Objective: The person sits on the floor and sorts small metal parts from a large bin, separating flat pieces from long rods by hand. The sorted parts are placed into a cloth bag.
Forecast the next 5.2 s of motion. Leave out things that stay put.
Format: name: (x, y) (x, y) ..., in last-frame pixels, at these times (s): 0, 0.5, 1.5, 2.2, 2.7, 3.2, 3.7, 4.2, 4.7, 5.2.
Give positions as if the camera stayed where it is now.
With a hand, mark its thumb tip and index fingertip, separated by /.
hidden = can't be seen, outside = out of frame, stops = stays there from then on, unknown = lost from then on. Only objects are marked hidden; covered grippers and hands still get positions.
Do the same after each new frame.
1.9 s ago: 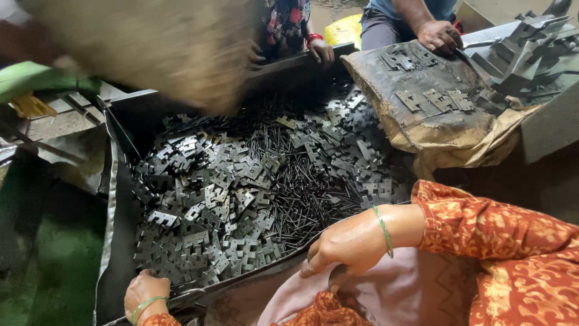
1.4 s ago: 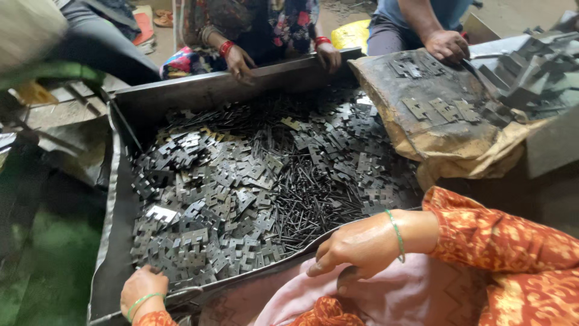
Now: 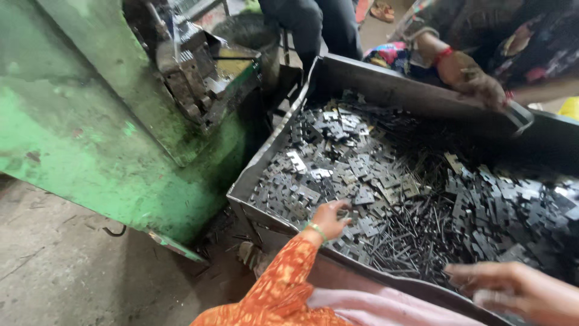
U-shaped metal rod tongs: hidden hidden hidden hidden (429, 187) (516, 217) (556, 251) (547, 270) (495, 288) (570, 288)
left hand: (353, 218)/(352, 206) (242, 217)/(246, 215) (269, 210)/(270, 195) unknown
right hand: (472, 294)/(449, 269) (451, 264)/(442, 242) (422, 262)/(410, 244) unknown

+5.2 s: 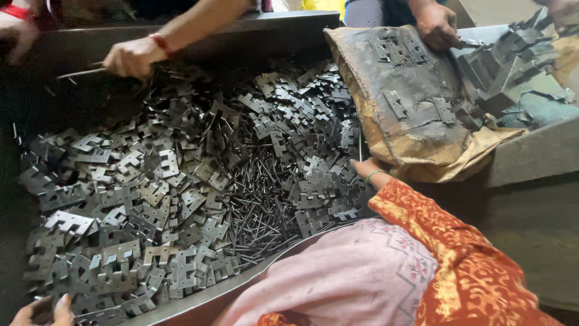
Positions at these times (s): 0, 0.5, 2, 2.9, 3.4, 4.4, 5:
U-shaped metal rod tongs: (360, 145) (338, 173) (145, 238) (167, 196) (176, 131) outside outside
left hand: (78, 269)/(52, 279) (74, 283)/(57, 290) (38, 283)/(28, 272) (48, 272)/(34, 266) (75, 254)/(60, 248) (174, 240)/(172, 238) (214, 242)/(201, 226)
right hand: (342, 155)/(370, 153) (349, 197)/(357, 196) (200, 230)/(153, 212) (207, 203)/(174, 175) (215, 173)/(198, 140) (283, 121)/(270, 107) (352, 183)/(344, 169)

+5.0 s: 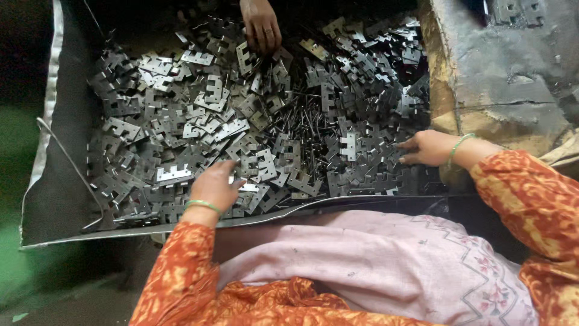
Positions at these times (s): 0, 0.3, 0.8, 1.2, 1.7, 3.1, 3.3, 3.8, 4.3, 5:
notched metal hinge plate: hidden hidden hidden (276, 148) (271, 119) (256, 149) (307, 166) (508, 68) (510, 91) (510, 91)
notched metal hinge plate: hidden hidden hidden hidden (361, 159) (347, 137) (316, 151) (528, 70) (533, 94) (533, 94)
notched metal hinge plate: hidden hidden hidden hidden hidden hidden hidden hidden (271, 149) (286, 147)
left hand: (244, 183)/(235, 165) (302, 168)/(299, 136) (281, 160)/(289, 144) (282, 167)/(286, 154) (279, 117)/(282, 107) (262, 127)/(266, 124) (293, 143)/(308, 141) (261, 183)/(257, 153) (272, 153)/(273, 146) (279, 145)/(281, 141)
right hand: (398, 160)/(394, 144) (348, 163)/(341, 128) (349, 161)/(342, 152) (366, 172)/(357, 164) (360, 173)/(358, 152) (350, 153)/(346, 130) (328, 163)/(320, 134) (494, 85)/(501, 61) (362, 178)/(355, 152) (359, 164)/(358, 158)

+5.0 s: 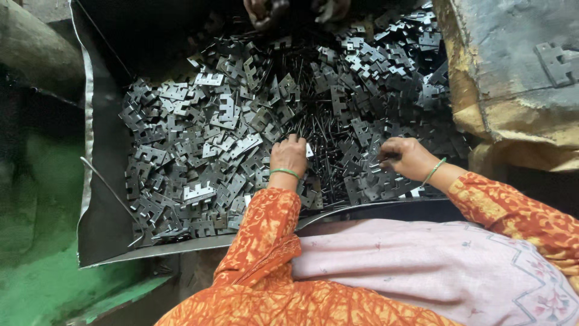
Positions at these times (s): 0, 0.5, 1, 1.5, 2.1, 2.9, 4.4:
notched metal hinge plate: (306, 150) (280, 157) (329, 170) (461, 61) (552, 64) stops
notched metal hinge plate: (385, 159) (384, 136) (343, 167) (466, 74) outside outside hidden
notched metal hinge plate: hidden hidden hidden hidden (291, 164) (310, 151) (349, 137)
notched metal hinge plate: hidden hidden hidden hidden hidden (381, 157) (360, 138)
left hand: (299, 149)/(300, 145) (281, 138)/(285, 139) (311, 149)/(339, 144) (281, 184)/(286, 156) (292, 163)/(289, 158) (305, 150)/(306, 145) (325, 150)/(315, 142)
right hand: (383, 161)/(381, 155) (385, 134)/(384, 115) (365, 186)/(337, 179) (464, 82)/(471, 56) (426, 130)/(408, 115) (385, 166)/(378, 157) (369, 148)/(360, 126)

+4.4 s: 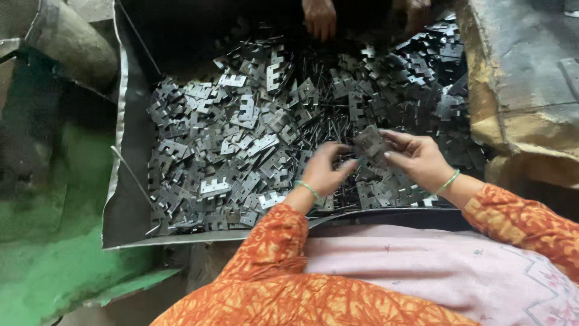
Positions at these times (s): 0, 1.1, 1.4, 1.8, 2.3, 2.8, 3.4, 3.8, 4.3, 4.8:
notched metal hinge plate: (365, 143) outside outside hidden hidden hidden hidden hidden hidden hidden
notched metal hinge plate: (376, 145) outside outside hidden hidden hidden hidden hidden hidden hidden
notched metal hinge plate: hidden (287, 157) (279, 155) (341, 152) (284, 134) (347, 177) (502, 71) (560, 81) stops
notched metal hinge plate: hidden hidden hidden (405, 152) (392, 169) (353, 176) (512, 78) outside stops
notched metal hinge plate: hidden hidden hidden hidden hidden hidden hidden (286, 171) (270, 150) (318, 157)
thin metal hinge pin: hidden hidden hidden hidden (313, 147) (344, 172) hidden hidden hidden hidden
left hand: (341, 154)/(331, 147) (285, 166)/(284, 156) (274, 145)/(275, 127) (335, 152)/(337, 147) (297, 134)/(300, 134) (327, 159)/(353, 160) (294, 180)/(289, 162) (293, 171)/(289, 169) (273, 153)/(265, 134) (339, 163)/(329, 160)
right hand: (385, 155)/(378, 133) (420, 135)/(413, 123) (411, 182)/(403, 176) (414, 148)/(410, 140) (396, 169)/(388, 163) (366, 195)/(340, 179) (510, 91)/(514, 57) (469, 123)/(459, 103) (404, 192)/(394, 185) (403, 148)/(398, 144)

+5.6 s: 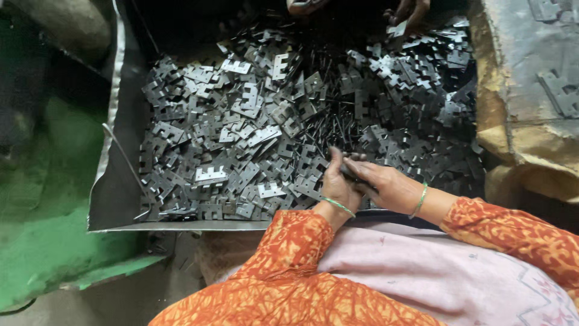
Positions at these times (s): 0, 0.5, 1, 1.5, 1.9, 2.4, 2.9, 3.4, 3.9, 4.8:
notched metal hinge plate: (346, 170) (412, 115) outside outside outside outside hidden hidden hidden hidden
notched metal hinge plate: (356, 174) (420, 125) outside outside outside outside hidden hidden hidden hidden
notched metal hinge plate: hidden hidden (305, 160) (281, 129) (325, 152) (326, 159) (286, 142) (348, 154) outside outside
notched metal hinge plate: hidden hidden hidden hidden (391, 156) (420, 143) (400, 160) (367, 152) outside outside
left hand: (339, 149)/(355, 154) (317, 159)/(301, 144) (303, 166)/(302, 157) (283, 143)/(282, 119) (336, 158)/(326, 153) (331, 166)/(336, 162) (302, 139)/(302, 139) (349, 160)/(354, 153) (319, 181)/(312, 164) (294, 151)/(284, 150)
right hand: (364, 184)/(351, 159) (427, 132)/(427, 110) outside (417, 167)/(410, 150) (393, 177)/(386, 160) (418, 144)/(414, 141) (405, 154)/(402, 145) (367, 166)/(358, 141) outside (401, 165)/(389, 152)

